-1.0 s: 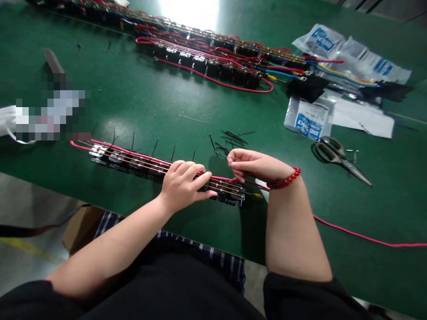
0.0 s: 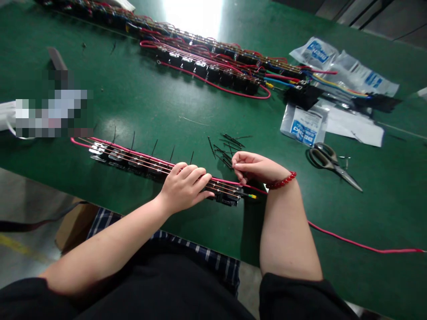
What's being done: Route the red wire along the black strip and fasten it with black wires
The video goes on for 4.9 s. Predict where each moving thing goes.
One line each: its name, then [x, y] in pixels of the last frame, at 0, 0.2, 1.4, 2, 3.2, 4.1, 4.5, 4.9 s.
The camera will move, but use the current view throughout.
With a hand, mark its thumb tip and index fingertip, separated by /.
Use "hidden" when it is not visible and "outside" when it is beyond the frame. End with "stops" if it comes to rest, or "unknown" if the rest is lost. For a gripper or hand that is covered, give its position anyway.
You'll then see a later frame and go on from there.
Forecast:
black strip with copper rails: [161, 173] [160, 174] [162, 173] [158, 174] [171, 172] stops
short black tie wire: [234, 165] [234, 167] [235, 171] [213, 163] [208, 171] [204, 183] [203, 185] [203, 179]
left hand: [212, 194]/[210, 176] [211, 193]/[209, 176] [212, 194]/[211, 177] [212, 195]/[211, 177] [194, 175]/[197, 171] [190, 193]/[195, 190] [196, 189]/[199, 185] [197, 185]/[196, 180]
right hand: [234, 167]/[235, 165] [236, 166]/[237, 166] [237, 172]/[238, 173] [215, 158]/[217, 155] [216, 170]/[219, 165] [216, 169]/[214, 162] [215, 165]/[214, 162] [214, 166]/[211, 165]

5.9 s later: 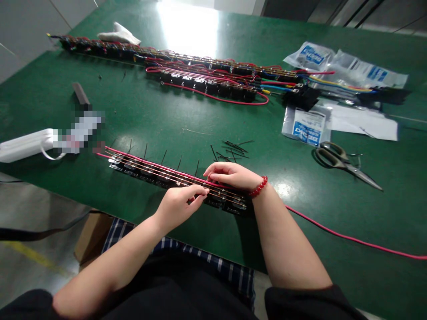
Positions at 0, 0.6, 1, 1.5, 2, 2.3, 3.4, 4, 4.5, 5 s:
short black tie wire: [207, 185] [211, 184] [210, 184] [213, 181] [211, 181] [212, 182] [213, 181] [213, 179] stops
left hand: [204, 195]/[208, 193] [205, 195]/[210, 193] [206, 192]/[210, 190] [210, 184]/[212, 184] [207, 184]/[205, 183] [207, 183]/[206, 182] [211, 184]/[210, 183] [211, 182]/[211, 181] [207, 179]/[210, 179] [207, 177]/[212, 176]
right hand: [209, 177]/[205, 178] [213, 185]/[208, 179] [215, 185]/[210, 180] [214, 181]/[212, 181] [215, 181]/[216, 178] [215, 183]/[216, 180] [214, 183]/[214, 181] [215, 183]/[216, 177] [214, 182]/[212, 178] [213, 181]/[213, 180]

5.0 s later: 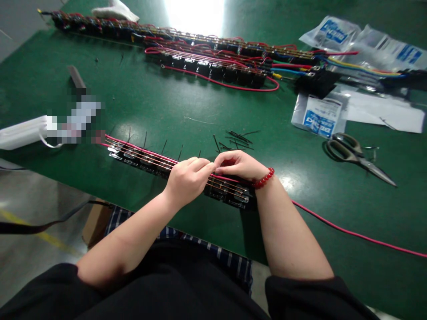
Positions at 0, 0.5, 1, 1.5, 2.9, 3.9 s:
left hand: [209, 169]/[215, 167] [207, 168]/[214, 167] [209, 170]/[215, 170] [207, 170]/[214, 171] [220, 190]/[213, 174] [223, 189]/[215, 172]

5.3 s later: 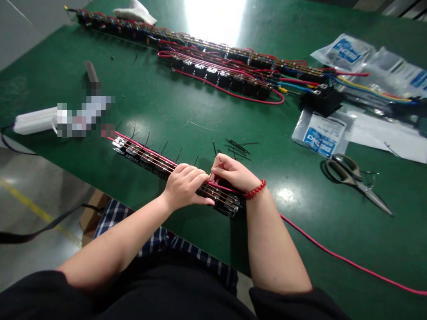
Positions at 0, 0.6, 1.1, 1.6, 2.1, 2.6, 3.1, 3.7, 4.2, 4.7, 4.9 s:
long red wire: [228, 189] [228, 191] [231, 187] [231, 189] [229, 191] [230, 190] [229, 191] [230, 190] [231, 188] [228, 178] [231, 180]
short black tie wire: [211, 175] [213, 176] [214, 171] [213, 172] [212, 174] [212, 173] [212, 174] [213, 174] [210, 173] [212, 161] [212, 161]
left hand: [216, 204]/[208, 180] [216, 204]/[208, 180] [217, 201]/[207, 180] [217, 202]/[207, 180] [216, 203]/[207, 181] [216, 203]/[207, 180] [216, 202]/[207, 180] [216, 202]/[207, 181] [216, 196]/[208, 179] [217, 189]/[209, 172] [217, 189]/[209, 172]
right hand: [211, 170]/[217, 170] [210, 169]/[216, 170] [211, 167]/[217, 169] [213, 166]/[218, 168] [212, 168]/[217, 169] [212, 169]/[218, 169] [212, 167]/[219, 168] [213, 169]/[220, 169] [211, 169]/[212, 172] [231, 177]/[230, 174] [239, 188]/[241, 180]

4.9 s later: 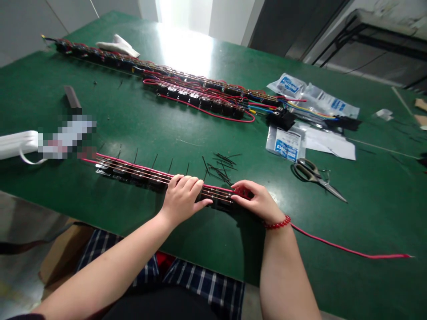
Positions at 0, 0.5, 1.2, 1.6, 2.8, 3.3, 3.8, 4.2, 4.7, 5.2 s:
left hand: [212, 199]/[202, 184] [211, 200]/[202, 184] [211, 199]/[200, 186] [211, 199]/[201, 183] [213, 201]/[212, 186] stops
right hand: [231, 196]/[231, 188] [230, 205]/[228, 191] [229, 205]/[227, 193] [229, 204]/[227, 194] [231, 191]/[229, 190] [240, 163]/[240, 166] [236, 160]/[232, 154] [236, 159]/[233, 161] [236, 158]/[232, 159] [229, 160]/[226, 161]

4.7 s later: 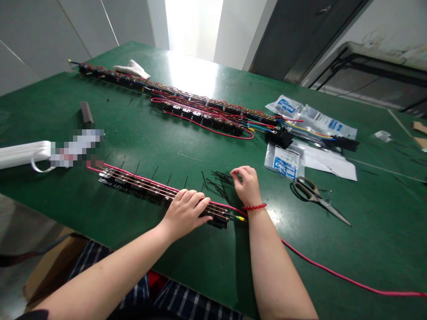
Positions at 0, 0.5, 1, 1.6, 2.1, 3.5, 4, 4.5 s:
black strip with copper rails: [163, 196] [163, 198] [162, 198] [163, 197] [164, 196] [167, 187] stops
long red wire: [223, 205] [223, 206] [222, 206] [223, 206] [224, 206] [235, 204] stops
short black tie wire: [231, 173] [224, 174] [225, 175] [246, 174] [231, 183] [234, 186] stops
left hand: [211, 216]/[209, 200] [211, 216]/[209, 199] [211, 216]/[208, 199] [211, 217]/[209, 199] [210, 216]/[209, 199] [233, 189]/[232, 187] [233, 188]/[235, 189] [232, 192]/[236, 194]
right hand: [233, 174]/[230, 175] [227, 175]/[224, 176] [227, 175]/[224, 176] [246, 167]/[247, 168] [234, 178]/[236, 177] [236, 185]/[237, 184] [236, 184]/[232, 183] [235, 186]/[230, 188]

